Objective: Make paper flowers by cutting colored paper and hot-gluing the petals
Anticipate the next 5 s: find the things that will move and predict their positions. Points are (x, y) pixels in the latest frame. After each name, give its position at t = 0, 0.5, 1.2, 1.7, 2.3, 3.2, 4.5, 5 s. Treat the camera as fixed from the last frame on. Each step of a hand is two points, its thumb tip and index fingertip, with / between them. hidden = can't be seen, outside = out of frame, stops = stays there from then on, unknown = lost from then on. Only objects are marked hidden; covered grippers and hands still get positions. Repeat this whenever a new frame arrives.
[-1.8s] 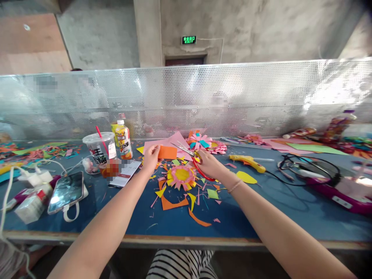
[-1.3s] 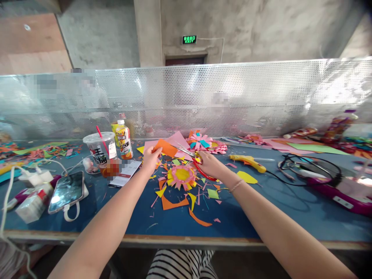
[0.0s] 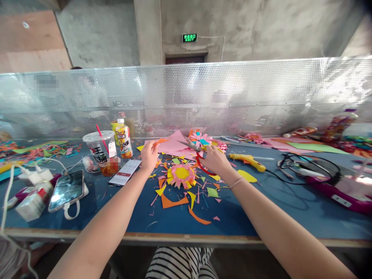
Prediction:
red-handled scissors: (199, 157) (197, 156) (197, 159) (195, 163) (196, 156) (190, 158) stops
orange paper sheet: (159, 143) (162, 145) (177, 150) (180, 154) (165, 153) (174, 157) (155, 142) (161, 142)
curved yellow paper offcut: (214, 143) (206, 147) (211, 144) (207, 145) (212, 144) (223, 166) stops
left hand: (159, 145)/(159, 143) (160, 146)/(159, 148) (171, 156)/(178, 153) (176, 163)/(184, 158) (160, 152)/(161, 154) (177, 154)/(175, 153) (158, 144)/(155, 141) (164, 145)/(160, 144)
right hand: (196, 156)/(202, 151) (198, 157)/(203, 149) (195, 162)/(200, 150) (193, 162)/(196, 152) (196, 159)/(200, 148) (186, 163)/(190, 158) stops

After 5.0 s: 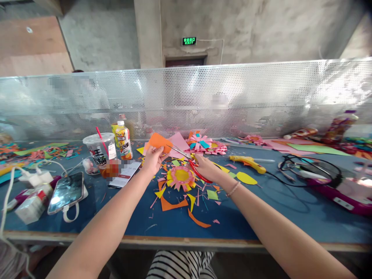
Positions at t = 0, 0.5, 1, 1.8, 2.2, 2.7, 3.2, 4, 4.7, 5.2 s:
red-handled scissors: (191, 160) (190, 163) (190, 163) (189, 163) (189, 163) (187, 162) (188, 162) (188, 161) (197, 165) (197, 171)
orange paper sheet: (160, 144) (164, 147) (164, 148) (168, 149) (170, 150) (171, 151) (173, 154) (174, 156) (166, 157) (162, 157)
left hand: (164, 147)/(160, 146) (171, 152)/(167, 148) (171, 152)/(166, 148) (174, 154)/(172, 151) (171, 151)/(170, 152) (175, 153)/(174, 153) (180, 156)/(177, 158) (180, 159)/(179, 159) unknown
right hand: (186, 164)/(190, 161) (185, 165)/(190, 166) (184, 165)/(197, 169) (183, 166)/(193, 172) (183, 166)/(189, 173) (181, 167)/(189, 173) (182, 164)/(190, 173) (182, 165)/(190, 172) (198, 167)/(203, 169) (200, 163)/(204, 165)

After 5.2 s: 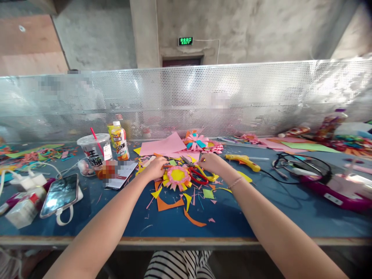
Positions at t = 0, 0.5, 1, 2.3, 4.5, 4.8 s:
small orange paper strip: (162, 166) (162, 165) (160, 154) (173, 159) stops
yellow hot glue gun: (244, 160) (241, 159) (239, 157) (195, 141) (229, 157) (230, 158)
thin yellow paper arc: (223, 189) (232, 192) stops
left hand: (164, 166)/(170, 163) (166, 162)/(169, 162) (163, 154)/(161, 155) (175, 160)/(171, 163) (174, 159)/(171, 158) (174, 158)/(171, 157)

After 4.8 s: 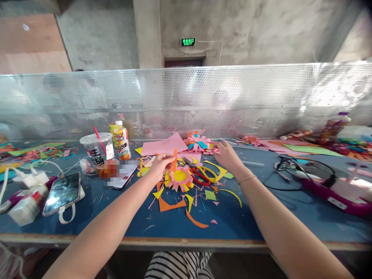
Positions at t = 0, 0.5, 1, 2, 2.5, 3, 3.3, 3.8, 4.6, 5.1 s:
small orange paper strip: (174, 160) (177, 158) (177, 158) (181, 159) stops
left hand: (176, 159)/(174, 157) (179, 161)/(176, 159) (178, 160)/(174, 158) (180, 162)/(180, 161) (180, 162)/(179, 161) (180, 162)/(179, 162) (179, 163)/(179, 162) (179, 163)/(180, 162) (183, 160)/(181, 163) (184, 161)/(180, 164)
right hand: (213, 152)/(212, 147) (180, 169)/(175, 169) (181, 165)/(179, 166) (183, 159)/(185, 161) stops

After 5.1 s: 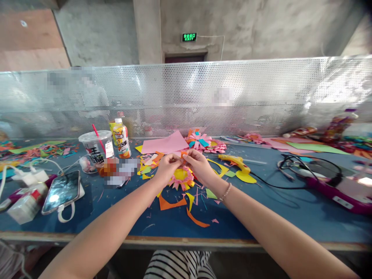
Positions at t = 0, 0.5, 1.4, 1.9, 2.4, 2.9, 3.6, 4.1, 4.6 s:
red-handled scissors: (198, 178) (198, 178) (198, 178) (198, 178) (198, 178) (198, 178) (198, 178) (198, 178) (195, 169)
small orange paper strip: (183, 155) (184, 155) (184, 157) (185, 155) (185, 155) (185, 156) (183, 159) (185, 166) (174, 154)
left hand: (185, 159)/(181, 162) (185, 159)/(182, 162) (187, 161)/(182, 163) (187, 161)/(182, 163) (187, 161)/(183, 163) (185, 161)/(182, 162) (181, 154)/(178, 155) (185, 166)/(183, 163) (175, 155)/(174, 152)
right hand: (183, 155)/(186, 158) (184, 155)/(186, 157) (185, 154)/(189, 156) (185, 154)/(189, 156) (186, 155)/(188, 156) (186, 154)/(188, 155) (188, 159)/(186, 160) (190, 161)/(185, 164) unknown

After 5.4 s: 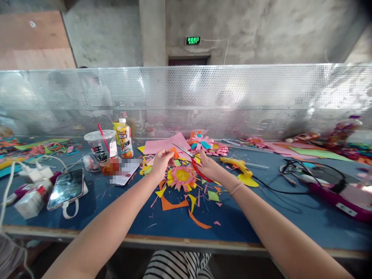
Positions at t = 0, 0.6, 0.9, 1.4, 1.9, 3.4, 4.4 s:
red-handled scissors: (194, 160) (188, 163) (187, 163) (186, 164) (186, 163) (189, 162) (187, 165)
small orange paper strip: (174, 153) (170, 149) (170, 149) (169, 148) stops
left hand: (175, 153)/(172, 154) (171, 149)/(168, 151) (170, 149)/(168, 151) (170, 148)/(167, 151) (170, 148)/(167, 151) (168, 145)/(164, 147) (172, 150)/(168, 150)
right hand: (193, 162)/(195, 155) (187, 167)/(184, 164) stops

